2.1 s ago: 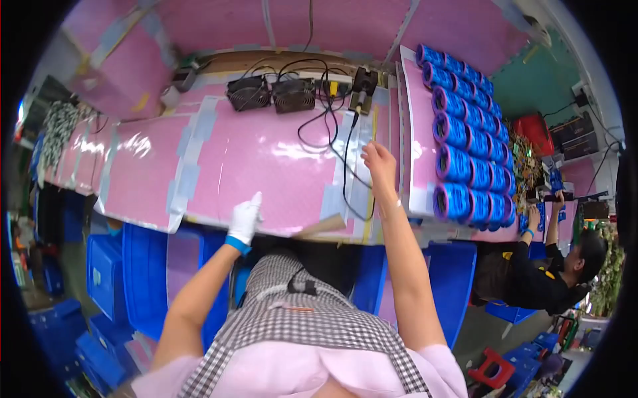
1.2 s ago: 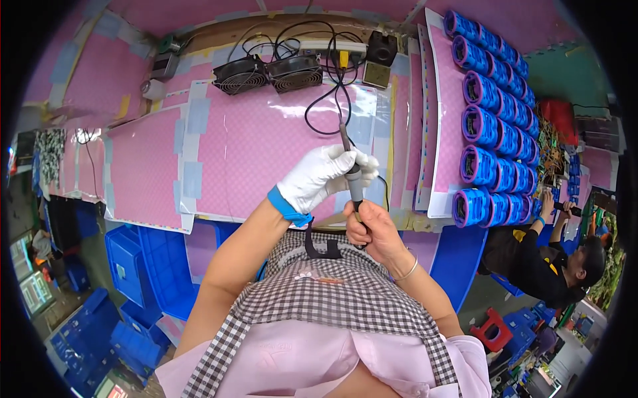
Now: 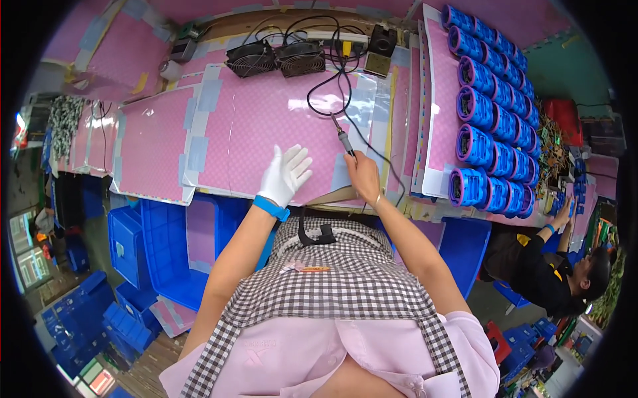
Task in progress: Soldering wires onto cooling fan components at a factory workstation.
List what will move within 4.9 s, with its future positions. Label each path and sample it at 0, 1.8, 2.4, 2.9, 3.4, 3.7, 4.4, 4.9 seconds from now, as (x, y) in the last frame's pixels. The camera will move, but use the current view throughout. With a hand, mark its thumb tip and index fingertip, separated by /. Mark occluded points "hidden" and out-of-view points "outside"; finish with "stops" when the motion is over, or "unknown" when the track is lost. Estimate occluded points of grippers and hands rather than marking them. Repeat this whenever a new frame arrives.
grey-handled soldering iron: (346, 142) hidden hidden (341, 145) (336, 158) (328, 168) (337, 163) (335, 165)
metal soldering iron sleeve with nut: (337, 126) hidden hidden (334, 127) (325, 129) (313, 131) (326, 128) (325, 124)
dark worn soldering tip: hidden hidden hidden hidden hidden (306, 113) (320, 111) (321, 109)
left hand: (279, 145)/(299, 147) (254, 266)/(256, 264) (228, 218)/(233, 217) (287, 173)/(290, 171) (319, 137)/(332, 134) (316, 140)/(333, 137) (328, 138)/(342, 134) (324, 129)/(332, 131)
right hand: (346, 157)/(352, 153) (44, 146)/(43, 146) (245, 187)/(245, 184) (351, 155)/(356, 146) (337, 176)/(339, 173) (329, 182)/(323, 177) (342, 172)/(329, 175) (338, 177)/(328, 178)

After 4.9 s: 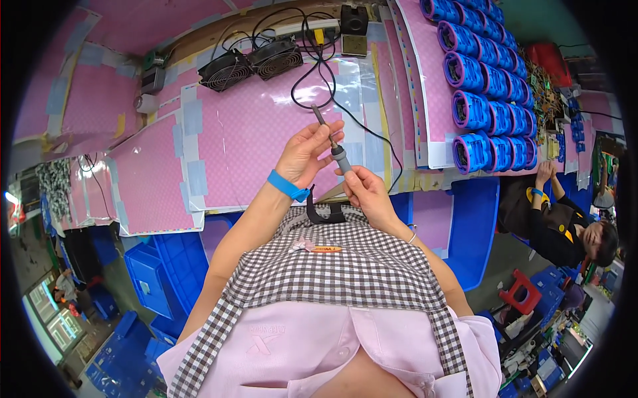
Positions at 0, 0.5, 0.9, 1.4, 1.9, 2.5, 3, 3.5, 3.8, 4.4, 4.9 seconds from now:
grey-handled soldering iron: (342, 161) (347, 166) (350, 159) (336, 161) (339, 142) (352, 111) (369, 94) (354, 76) (346, 74) stops
metal soldering iron sleeve with nut: (322, 121) (296, 121) (308, 133) (314, 138) (319, 142) stops
dark worn soldering tip: (314, 107) (326, 132) (331, 125) (305, 123) (179, 116) hidden hidden hidden (176, 125) (177, 148) (182, 145)
left hand: (323, 128)/(331, 127) (299, 127)/(297, 127) (307, 134)/(298, 128) (308, 124)/(310, 125) (187, 114)/(189, 116) (169, 77)/(172, 79) (175, 77)/(177, 81) (177, 104)/(178, 106) (185, 125)/(187, 126) (184, 152)/(185, 150) (189, 150)/(189, 148)
right hand: (347, 172)/(336, 174) (352, 177)/(343, 179) (352, 170)/(346, 171) (341, 172)/(336, 172) (339, 156)/(335, 154) (344, 124)/(341, 121) (366, 107)/(362, 106) (354, 89)/(368, 85) (249, 76)/(245, 60) (236, 31)/(237, 24) (303, 40)/(302, 28)

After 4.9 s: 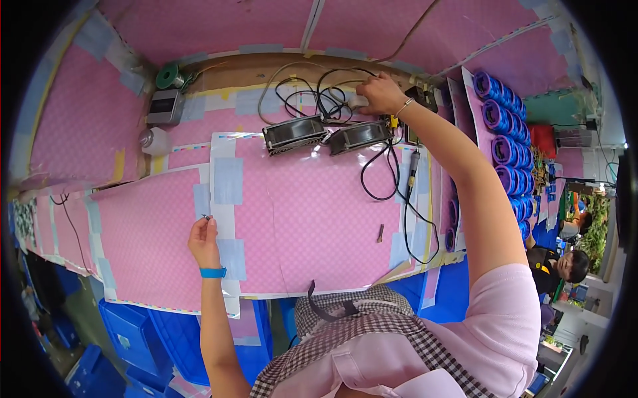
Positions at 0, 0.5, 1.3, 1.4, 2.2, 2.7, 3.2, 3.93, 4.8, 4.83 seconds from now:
dark worn soldering tip: (206, 217) (212, 148) (214, 119) stops
tin lid with black label: (164, 105) (164, 105) (162, 108) (161, 107) (221, 86) (228, 92) stops
small square metal tin: (168, 109) (168, 109) (168, 109) (168, 109) (175, 108) (185, 132) (189, 138) (193, 132) (183, 106) (183, 106)
left hand: (211, 220)/(209, 217) (217, 152)/(213, 151) (205, 148)/(198, 143) (200, 149)/(195, 145) (195, 125)/(188, 121) (202, 155)/(200, 154) (207, 169)/(206, 167) (210, 164)/(212, 160) (276, 144)/(276, 136) (311, 162)/(313, 155)
right hand: (365, 112)/(364, 96) (368, 110)/(372, 98) (178, 119)/(170, 97) (179, 118)/(170, 95) (229, 100)/(234, 75) (192, 88)/(195, 84) (197, 146)/(196, 146) (206, 154)/(207, 150) (424, 204)/(420, 198) (422, 210)/(418, 203)

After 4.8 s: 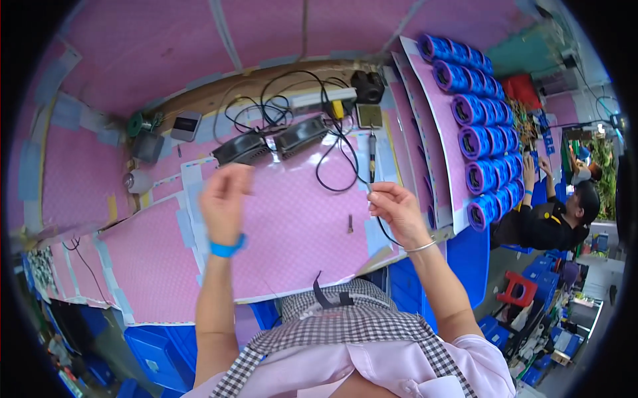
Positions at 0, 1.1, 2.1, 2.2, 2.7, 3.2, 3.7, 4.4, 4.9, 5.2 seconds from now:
grey-handled soldering iron: (372, 147) (385, 155) (395, 217) (395, 218) (396, 221) (402, 214) (407, 241) (394, 247) (394, 250) (390, 251)
metal soldering iron sleeve with nut: (350, 223) (350, 223) (350, 223) (350, 223) (350, 223) (350, 223) (337, 214) (355, 217) (380, 234) (377, 235)
shiny new soldering tip: (369, 187) (305, 162) (337, 178) (338, 181) (338, 185) (377, 183) (386, 218) (363, 224) (364, 219) (360, 220)
left hand: (242, 172)/(244, 165) (308, 168)/(308, 161) (337, 185)/(338, 178) (337, 185)/(337, 179) (339, 191)/(339, 187) (366, 204)/(360, 194) (340, 222)/(326, 215) (359, 223)/(356, 212) (387, 243)/(379, 225) (386, 244)/(369, 218)
right hand: (372, 191)/(369, 185) (386, 178)/(381, 173) (407, 232)/(408, 219) (407, 233)/(408, 220) (408, 236)/(410, 222) (410, 235)/(406, 225) (412, 254)/(410, 246) (403, 258)/(401, 250) (399, 261)/(393, 253) (394, 264)/(388, 256)

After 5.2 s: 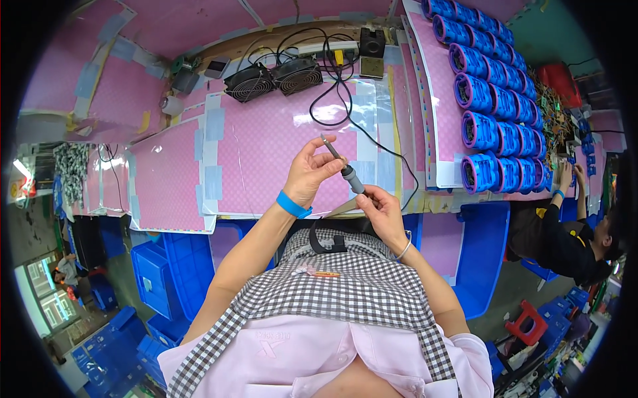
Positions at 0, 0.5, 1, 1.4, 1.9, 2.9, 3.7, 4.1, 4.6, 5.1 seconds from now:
grey-handled soldering iron: (353, 180) (350, 177) (351, 173) (350, 170) (353, 168) (350, 168) (345, 166) (340, 164) (352, 137) (349, 152)
metal soldering iron sleeve with nut: (333, 151) (332, 148) (334, 142) (336, 138) (341, 134) (335, 137) (327, 133) (326, 129) (348, 101) (348, 123)
shiny new soldering tip: (323, 138) (323, 135) (325, 126) (328, 121) (335, 118) (329, 121) (317, 116) (319, 112) (335, 75) (342, 103)
left hand: (341, 163)/(334, 139) (336, 160)/(329, 140) (337, 156)/(334, 129) (337, 150)/(338, 127) (342, 147)/(339, 123) (340, 148)/(340, 126) (333, 146)/(338, 141) (329, 143)/(333, 142) (344, 113)/(357, 111) (344, 133)/(355, 132)
right hand: (357, 197)/(356, 191) (355, 194)/(355, 187) (355, 189)/(347, 185) (355, 186)/(345, 184) (357, 185)/(347, 183) (355, 183)/(343, 184) (342, 180)/(344, 190) (345, 174)/(333, 190) (357, 159)/(361, 165) (365, 171)/(362, 199)

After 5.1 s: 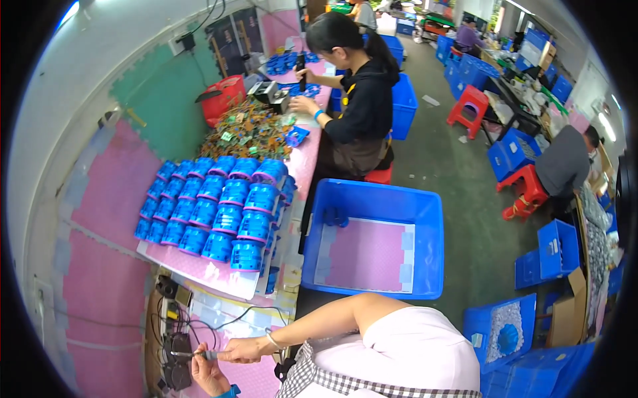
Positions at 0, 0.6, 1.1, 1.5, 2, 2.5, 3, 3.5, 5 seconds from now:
grey-handled soldering iron: (211, 355) (223, 369) (232, 378) (215, 309) (199, 292) (189, 286) (194, 280) (177, 310) (177, 310)
metal soldering iron sleeve with nut: (185, 354) (199, 374) (220, 375) (207, 298) (191, 282) (183, 278) hidden hidden hidden
shiny new soldering tip: (173, 353) (189, 374) (210, 379) hidden hidden hidden hidden hidden hidden
left hand: (195, 355)/(199, 347) (210, 375)/(205, 365) (238, 380)/(234, 375) outside outside outside outside outside (179, 389)/(179, 392)
right hand: (216, 356)/(239, 360) (233, 369)/(250, 363) (238, 370)/(252, 368) (225, 306)/(233, 308) (208, 293)/(214, 288) (199, 287)/(205, 282) (197, 276)/(201, 272) (245, 356)/(238, 353) (241, 361)/(247, 362)

